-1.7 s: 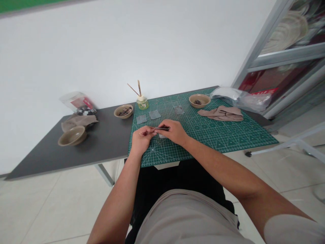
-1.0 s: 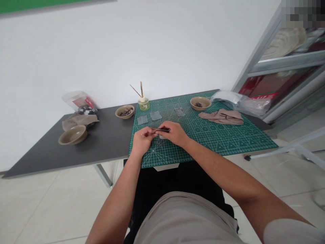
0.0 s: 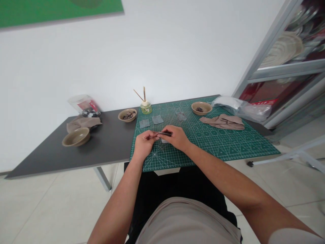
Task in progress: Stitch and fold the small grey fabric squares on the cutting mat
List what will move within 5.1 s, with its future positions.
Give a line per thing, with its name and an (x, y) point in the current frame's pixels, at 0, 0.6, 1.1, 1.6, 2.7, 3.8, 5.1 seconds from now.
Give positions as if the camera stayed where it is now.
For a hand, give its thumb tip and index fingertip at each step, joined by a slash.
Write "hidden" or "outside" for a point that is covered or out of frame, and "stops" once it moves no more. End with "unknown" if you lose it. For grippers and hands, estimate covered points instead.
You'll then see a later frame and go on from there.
small grey fabric pouch: (164, 137) (164, 137) (166, 132) (162, 132) (157, 134) stops
left hand: (159, 138)/(156, 139) (159, 138)/(156, 139) (157, 133)/(157, 131) (158, 133)/(155, 131) (156, 135)/(154, 138) (158, 134)/(154, 135) (157, 133)/(154, 135)
right hand: (158, 135)/(162, 136) (158, 136)/(160, 136) (163, 131)/(164, 131) (162, 131)/(157, 130) (159, 138)/(151, 131) (162, 134)/(156, 128) (161, 136)/(153, 130)

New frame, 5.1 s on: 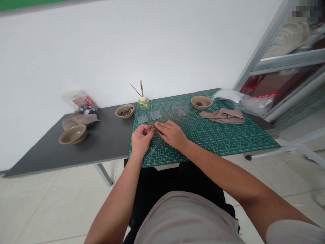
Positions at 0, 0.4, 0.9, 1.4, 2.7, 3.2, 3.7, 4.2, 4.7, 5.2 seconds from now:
small grey fabric pouch: (157, 129) (158, 130) (157, 130) (157, 129) (161, 133) (160, 133) (162, 133) (162, 135) stops
left hand: (155, 129)/(152, 130) (156, 129)/(154, 130) (156, 129)/(153, 132) (155, 129)/(151, 130) (153, 128)/(150, 125) (157, 130)/(155, 129) (151, 130)/(155, 127) (161, 138)/(163, 132) stops
right hand: (159, 132)/(152, 125) (159, 131)/(152, 126) (159, 131)/(153, 126) (159, 132)/(152, 124) (160, 126)/(161, 118) (158, 131)/(156, 127) (165, 124)/(164, 122) (164, 132)/(162, 131) (162, 135)/(162, 134) (162, 135)/(162, 135)

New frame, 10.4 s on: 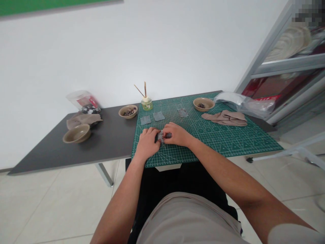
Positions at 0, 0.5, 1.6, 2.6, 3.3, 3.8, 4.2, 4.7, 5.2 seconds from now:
left hand: (159, 140)/(161, 134) (159, 140)/(161, 135) (161, 141)/(162, 135) (162, 141)/(161, 135) (162, 140)/(161, 134) (162, 140)/(161, 133) (162, 140)/(161, 134) (160, 135)/(160, 133) (151, 129)/(151, 130)
right hand: (164, 140)/(165, 139) (161, 138)/(161, 138) (162, 138)/(163, 138) (163, 136)/(164, 137) (162, 138)/(163, 138) (163, 136)/(165, 137) (163, 135)/(165, 136) (161, 136)/(160, 132) (162, 135)/(163, 130)

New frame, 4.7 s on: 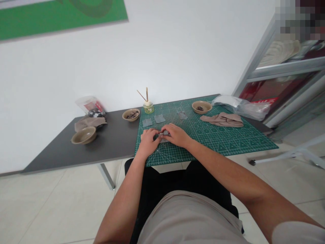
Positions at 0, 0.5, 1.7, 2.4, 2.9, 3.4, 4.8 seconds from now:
small grey fabric pouch: (164, 136) (167, 137) (169, 126) (163, 129) (165, 130) (168, 130) (169, 131)
left hand: (161, 136)/(161, 135) (153, 130)/(153, 131) (157, 133)/(155, 134) (163, 132)/(162, 133) (165, 132)/(160, 129) (164, 132)/(163, 130) (163, 134)/(164, 133)
right hand: (162, 137)/(161, 133) (163, 137)/(163, 131) (169, 127)/(168, 127) (166, 132)/(158, 127) (167, 131)/(161, 128) (165, 131)/(163, 129) (165, 132)/(165, 131)

